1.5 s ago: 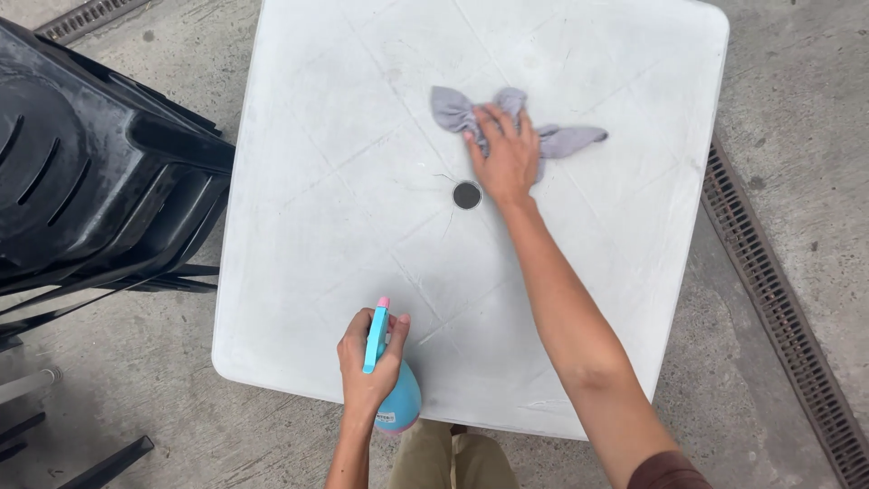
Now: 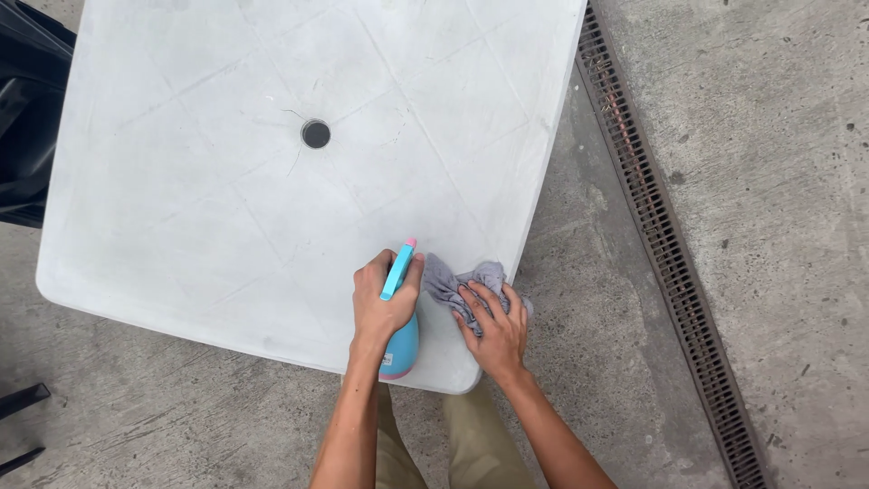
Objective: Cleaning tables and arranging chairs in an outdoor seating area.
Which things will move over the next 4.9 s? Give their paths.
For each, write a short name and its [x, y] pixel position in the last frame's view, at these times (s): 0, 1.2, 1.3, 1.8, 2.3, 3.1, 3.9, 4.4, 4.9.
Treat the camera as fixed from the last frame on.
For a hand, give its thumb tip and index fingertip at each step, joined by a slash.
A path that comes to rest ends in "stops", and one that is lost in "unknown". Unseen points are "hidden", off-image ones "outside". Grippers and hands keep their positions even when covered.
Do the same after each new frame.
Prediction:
blue spray bottle: [399, 333] [395, 358] [400, 373] [310, 289] [316, 240] outside outside outside outside
grey cleaning cloth: [468, 285] [442, 246] [454, 251] [485, 21] outside [547, 378] outside outside outside
left hand: [419, 255]/[406, 277] [408, 296]/[395, 304] [416, 305]/[403, 312] [372, 245]/[360, 258] [369, 212]/[362, 229] [398, 434]/[387, 420] [22, 435]/[56, 344] outside outside
right hand: [457, 315]/[462, 290] [423, 281]/[416, 254] [443, 287]/[431, 256] [474, 48]/[483, 20] [318, 50]/[311, 24] [525, 372]/[542, 354] outside/[27, 309] [2, 47]/[36, 18] outside

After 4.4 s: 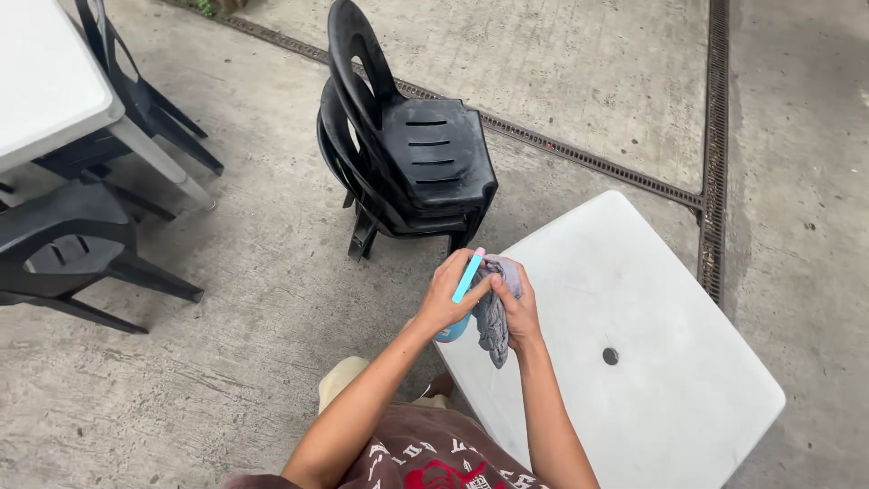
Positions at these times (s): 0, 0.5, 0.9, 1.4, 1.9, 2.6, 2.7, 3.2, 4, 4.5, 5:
blue spray bottle: [459, 306] [243, 208] [71, 89] outside outside outside outside outside stops
grey cleaning cloth: [494, 307] [437, 217] [278, 116] [125, 22] outside outside [23, 3] [13, 0] stops
left hand: [496, 282]/[481, 266] [282, 188]/[264, 186] [125, 83]/[113, 86] [14, 9]/[1, 10] outside outside outside [6, 34]/outside [77, 95]/[51, 101] [92, 35]/[85, 38] outside
right hand: [495, 279]/[496, 260] [441, 187]/[446, 182] [273, 86]/[280, 82] outside outside outside outside outside outside outside outside

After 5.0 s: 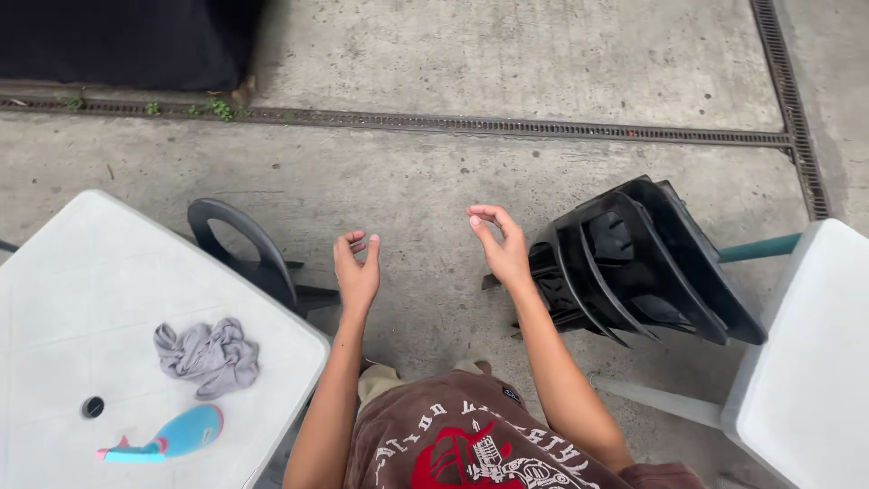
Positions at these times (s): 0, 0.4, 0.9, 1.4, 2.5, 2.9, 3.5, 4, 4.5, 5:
black plastic chair: [679, 251] [679, 251] [679, 251] [794, 330] outside outside outside outside outside outside
left hand: [375, 238]/[361, 235] [629, 242]/[614, 230] [810, 238]/[787, 234] [792, 236]/[771, 256] outside/[855, 223] outside outside outside outside outside
right hand: [472, 220]/[471, 213] [728, 297]/[727, 282] outside outside outside outside outside outside outside outside

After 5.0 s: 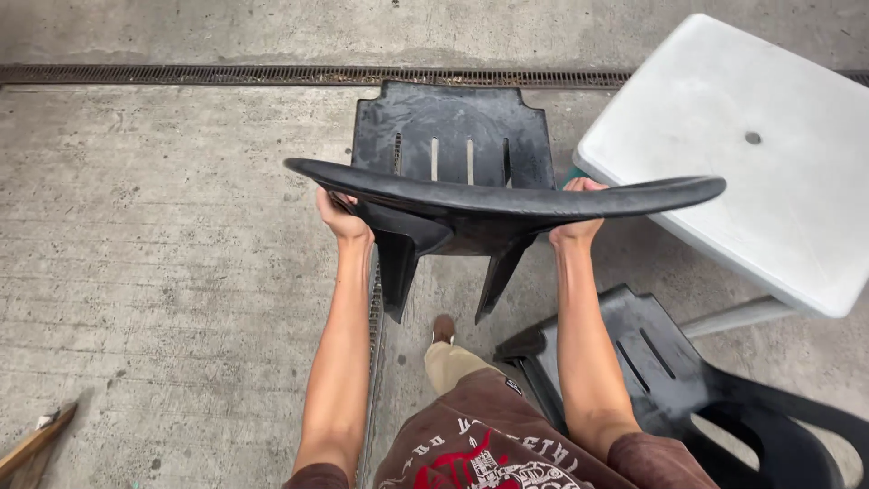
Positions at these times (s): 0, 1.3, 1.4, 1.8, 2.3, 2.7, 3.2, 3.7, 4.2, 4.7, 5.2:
black plastic chair: [459, 183] outside [578, 1] [670, 57] [675, 118] [668, 153] [659, 163] [605, 129] [605, 129] [605, 129] hidden
black plastic chair: [672, 374] [672, 374] [672, 374] [672, 374] [672, 374] [672, 374] [672, 374] [672, 374] [672, 374] [672, 374] [701, 406]
left hand: [320, 185]/[337, 198] [515, 8]/[511, 22] [536, 20]/[533, 33] [608, 84]/[603, 95] [631, 138]/[621, 149] [637, 162]/[623, 172] [630, 167]/[620, 181] [599, 192]/[601, 190] [544, 187]/[544, 191] [618, 251]/[622, 258] [721, 371]/[720, 371]
right hand: [584, 178]/[581, 197] [570, 148]/[550, 139] [581, 149]/[563, 142] [648, 189]/[634, 182] [645, 247]/[639, 239] [639, 262]/[633, 254] [640, 265]/[627, 254] [589, 253]/[587, 258] [504, 246]/[506, 248] [550, 312]/[554, 316] [620, 428]/[607, 433]

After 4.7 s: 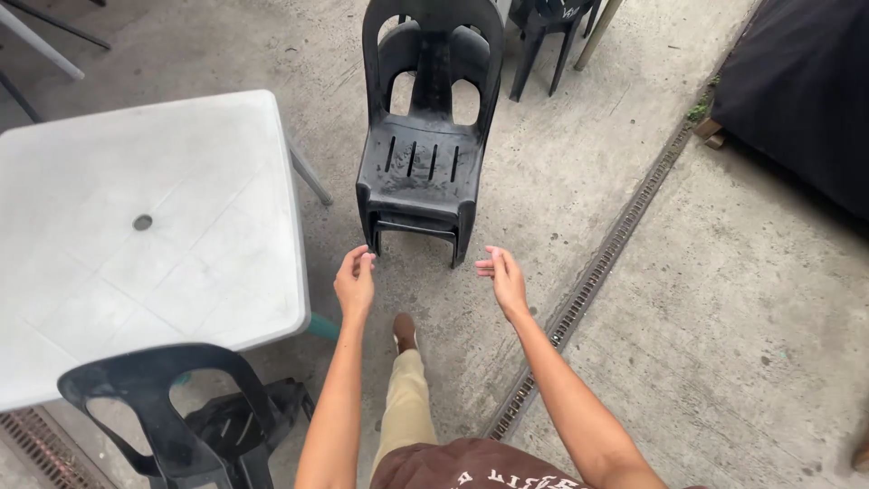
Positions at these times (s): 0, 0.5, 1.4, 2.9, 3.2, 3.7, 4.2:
black plastic chair: [425, 143] [428, 110] [443, 77] [658, 61] [626, 13] outside outside
left hand: [366, 254]/[365, 246] [371, 105]/[365, 109] [393, 66]/[366, 66] [582, 82]/[544, 43] [562, 51]/[520, 21] outside outside
right hand: [495, 249]/[483, 247] [489, 134]/[493, 144] [494, 94]/[513, 105] [748, 74]/[746, 80] [706, 7]/[707, 12] outside outside

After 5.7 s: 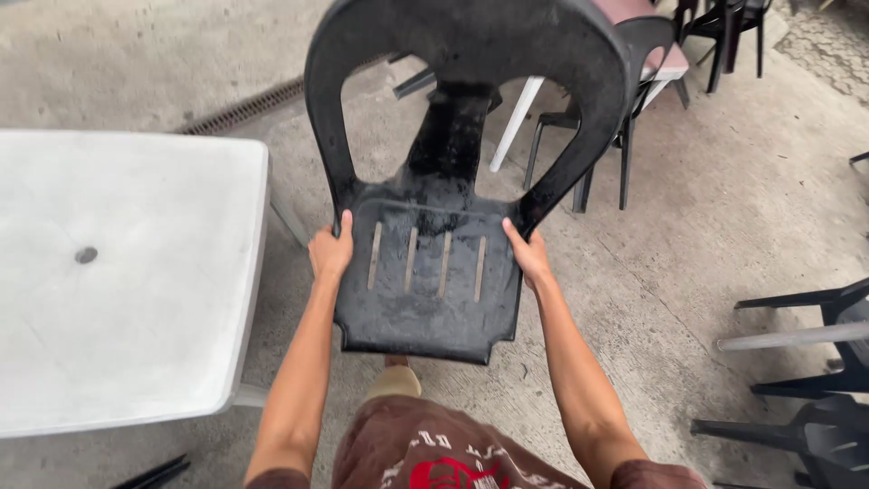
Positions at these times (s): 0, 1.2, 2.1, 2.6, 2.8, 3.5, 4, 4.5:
black plastic chair: [434, 224] [196, 86] [141, 55] [166, 75] [166, 72] [184, 83] [168, 67] [141, 16]
left hand: [348, 213]/[331, 228] [131, 60]/[120, 55] [84, 51]/[63, 46] [126, 83]/[110, 77] [121, 88]/[108, 84] [127, 112]/[131, 104] [141, 92]/[144, 73] [171, 77]/[154, 60]
right hand: [503, 232]/[515, 220] [275, 57]/[278, 60] [189, 35]/[195, 39] [213, 77]/[219, 80] [210, 86]/[211, 83] [219, 120]/[220, 110] [209, 99]/[208, 82] [216, 75]/[219, 58]

